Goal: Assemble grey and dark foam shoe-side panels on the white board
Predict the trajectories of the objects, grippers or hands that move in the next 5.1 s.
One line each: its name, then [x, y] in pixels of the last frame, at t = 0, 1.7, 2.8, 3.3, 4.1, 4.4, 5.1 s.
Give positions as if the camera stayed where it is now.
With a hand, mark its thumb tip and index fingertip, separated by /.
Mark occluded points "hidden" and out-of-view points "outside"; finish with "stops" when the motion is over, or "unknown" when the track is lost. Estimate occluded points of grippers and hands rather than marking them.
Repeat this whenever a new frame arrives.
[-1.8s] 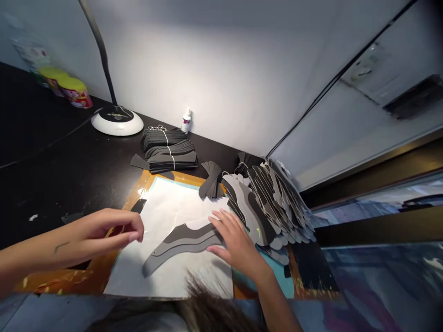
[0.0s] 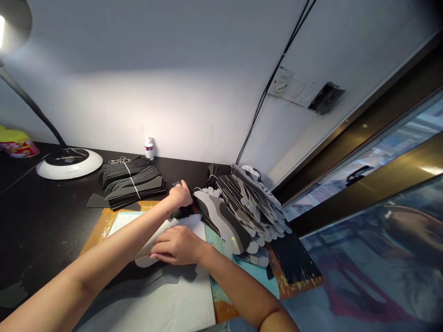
grey shoe-side panel with yellow logo: [138, 279] [138, 279] [138, 279] [144, 273] [146, 244] [163, 273] [174, 236]
small stack of dark foam pieces: [184, 205] [167, 208] [159, 215] [170, 212] stops
single dark foam piece: hidden hidden hidden [182, 246] [180, 253] [153, 251] [159, 253]
left hand: [192, 197]/[187, 186] [152, 201]/[155, 195] [141, 216]/[149, 209] [122, 289]/[128, 265] [151, 284]/[145, 271] [187, 307]/[180, 305] [151, 243]/[153, 239]
right hand: [150, 257]/[154, 254] [179, 218]/[174, 206] [156, 217]/[159, 212] [186, 242]/[192, 252] [182, 254]/[183, 262] [158, 246]/[165, 255] [160, 245]/[165, 249]

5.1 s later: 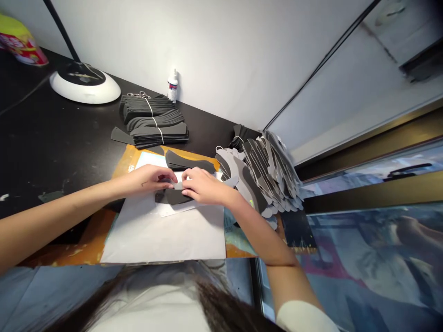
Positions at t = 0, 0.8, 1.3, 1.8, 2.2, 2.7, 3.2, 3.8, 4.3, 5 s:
single dark foam piece: [181, 196] [174, 201] stops
left hand: [175, 186]/[174, 184] [167, 196]/[162, 196] [169, 197]/[162, 198] [169, 196]/[163, 196] [163, 195]/[159, 196] [163, 196]/[161, 197] [162, 195]/[160, 197] [160, 189]/[162, 193] stops
right hand: [184, 190]/[188, 195] [176, 197]/[178, 197] [177, 199]/[178, 199] [178, 199]/[177, 199] [177, 198]/[177, 200] [176, 197]/[177, 198] [177, 199]/[177, 200] stops

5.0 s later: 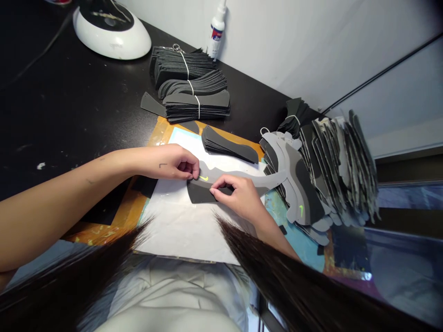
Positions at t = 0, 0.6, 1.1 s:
left hand: [191, 177]/[195, 181] [193, 182]/[194, 183] [194, 188]/[193, 191]

